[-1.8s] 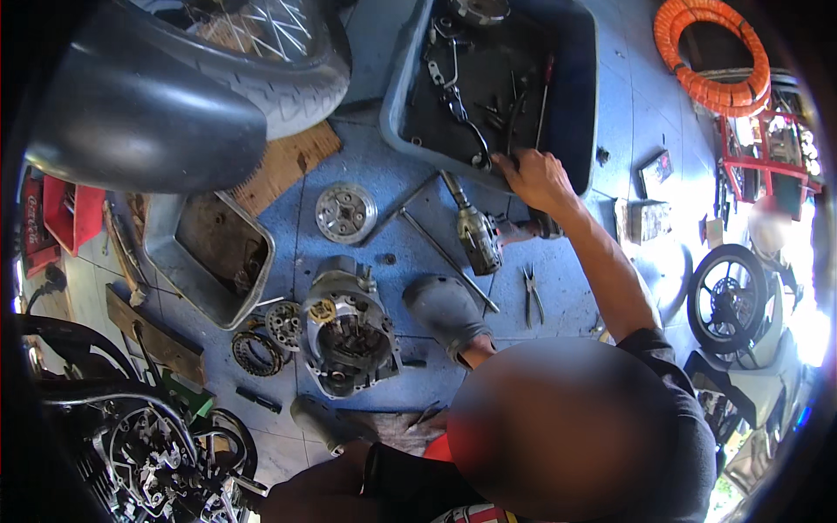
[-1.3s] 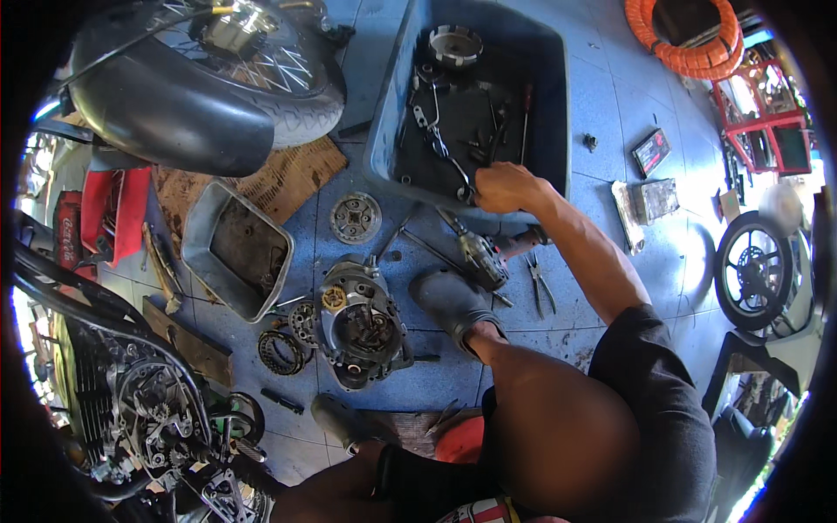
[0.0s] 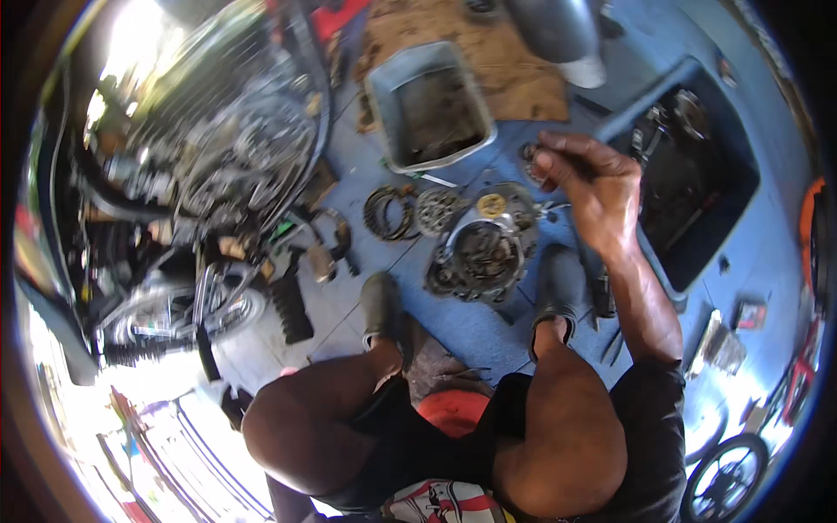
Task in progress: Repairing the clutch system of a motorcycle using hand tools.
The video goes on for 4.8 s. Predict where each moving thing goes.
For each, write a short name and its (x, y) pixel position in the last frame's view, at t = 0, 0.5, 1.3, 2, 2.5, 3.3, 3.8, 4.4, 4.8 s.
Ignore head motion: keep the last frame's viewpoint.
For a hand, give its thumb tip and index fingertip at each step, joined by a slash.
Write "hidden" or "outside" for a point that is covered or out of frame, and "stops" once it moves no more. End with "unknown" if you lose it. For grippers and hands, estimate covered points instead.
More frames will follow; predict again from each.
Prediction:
small metal washer: (530, 153) (314, 188) (266, 155) hidden hidden hidden hidden hidden hidden
round metal lock nut: hidden hidden hidden (559, 213) (406, 188) (268, 165) (270, 167) (272, 163) (273, 160)
left hand: (240, 387)/(235, 384) (280, 208)/(265, 191) (267, 174)/(259, 162) (297, 220)/(285, 207) (320, 221)/(305, 207) (296, 215)/(268, 174) (304, 221)/(272, 182) (298, 223)/(277, 191) (302, 225)/(283, 195)
right hand: (545, 155)/(544, 139) (336, 186)/(334, 170) (286, 189)/(279, 169) (556, 230)/(558, 217) (439, 195)/(425, 173) (300, 173)/(273, 153) (299, 171)/(277, 160) (288, 178)/(278, 159) (278, 174)/(295, 165)

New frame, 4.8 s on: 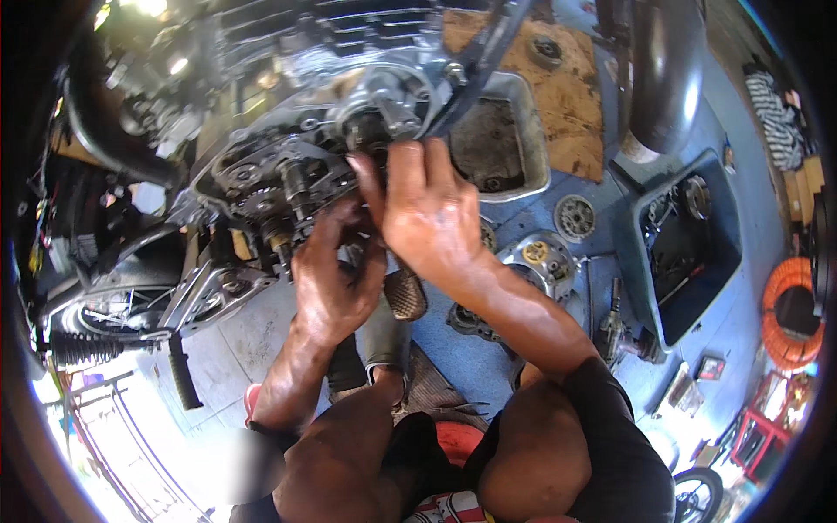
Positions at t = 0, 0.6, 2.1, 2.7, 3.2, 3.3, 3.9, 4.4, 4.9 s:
round metal lock nut: (371, 149) (388, 151) (382, 151) (385, 149) (374, 147) hidden hidden hidden hidden
long steel socket: (616, 289) (616, 289) (616, 289) (616, 289) (616, 289) (615, 289) (610, 288) (611, 283) (419, 166)
left hand: (371, 241)/(359, 198) (381, 244)/(364, 206) (539, 332)/(534, 298) (530, 316)/(524, 288) (523, 323)/(518, 291) (491, 292)/(484, 264) (441, 224)/(431, 213) (480, 241)/(457, 232) (418, 184)/(438, 203)
right hand: (365, 170)/(398, 166) (377, 168)/(402, 156) (367, 158)/(405, 155) (366, 163)/(404, 174) (354, 167)/(374, 178) (347, 193)/(366, 192) (603, 302)/(615, 298) (606, 289)/(619, 284) (430, 211)/(460, 198)

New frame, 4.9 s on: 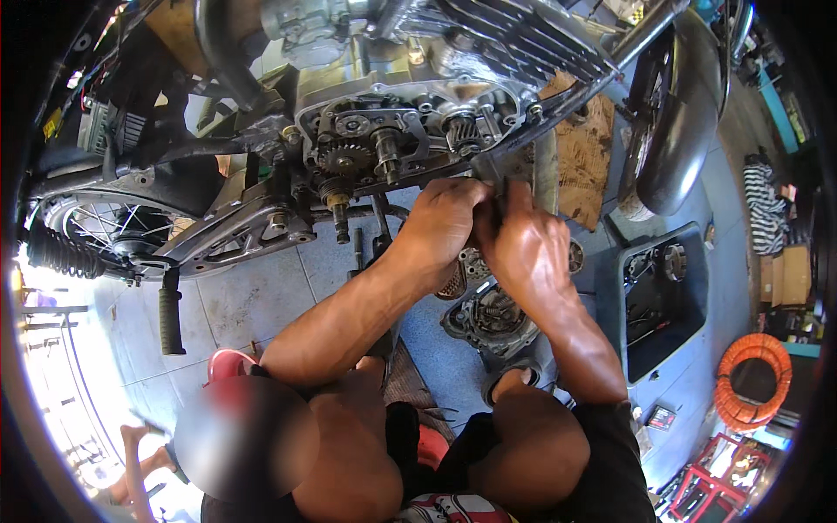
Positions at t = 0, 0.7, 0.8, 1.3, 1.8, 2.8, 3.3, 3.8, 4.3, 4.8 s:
long steel socket: (488, 173) (478, 166) (468, 168) (476, 153) stops
left hand: (490, 185)/(501, 204) (466, 156)/(478, 166) (457, 152)/(476, 164) (452, 202)/(457, 206) (452, 263)/(429, 241) stops
right hand: (485, 211)/(512, 207) (478, 170)/(497, 174) (486, 160)/(485, 180) (474, 154)/(484, 169) (474, 139)/(475, 160) (472, 134)/(465, 159) (467, 152)/(479, 160) (466, 151)/(476, 162) (469, 148)/(480, 157) (466, 157)/(486, 163)

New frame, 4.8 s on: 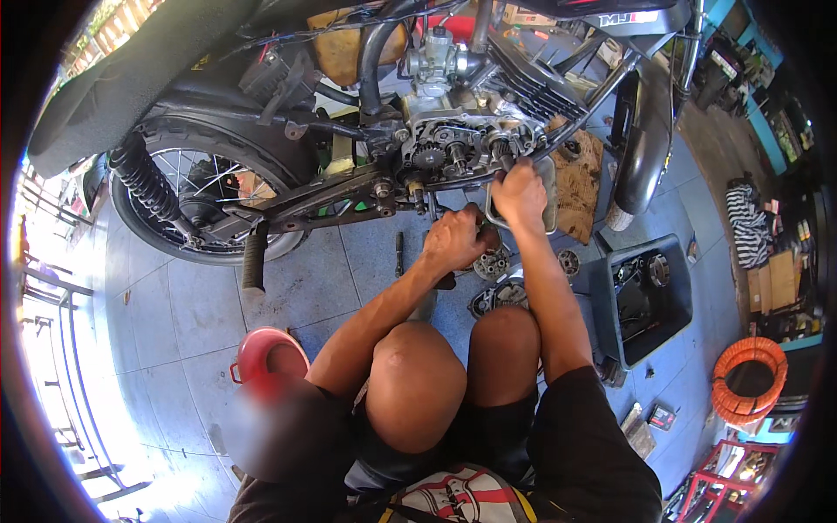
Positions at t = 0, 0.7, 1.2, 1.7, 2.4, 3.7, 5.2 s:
cordless impact wrench: (607, 371) (607, 371) (607, 371) (607, 371) (607, 371) (563, 357) (556, 300)
left hand: (488, 235)/(472, 223) (489, 235)/(472, 226) (488, 235)/(472, 224) (488, 236)/(472, 225) (487, 232)/(471, 222) (460, 136)/(464, 141) (514, 169)/(526, 190)
right hand: (498, 170)/(510, 175) (498, 162)/(501, 173) (503, 157)/(495, 167) (499, 158)/(496, 170) (498, 161)/(505, 172) (570, 368)/(583, 346) (586, 302)/(587, 264)

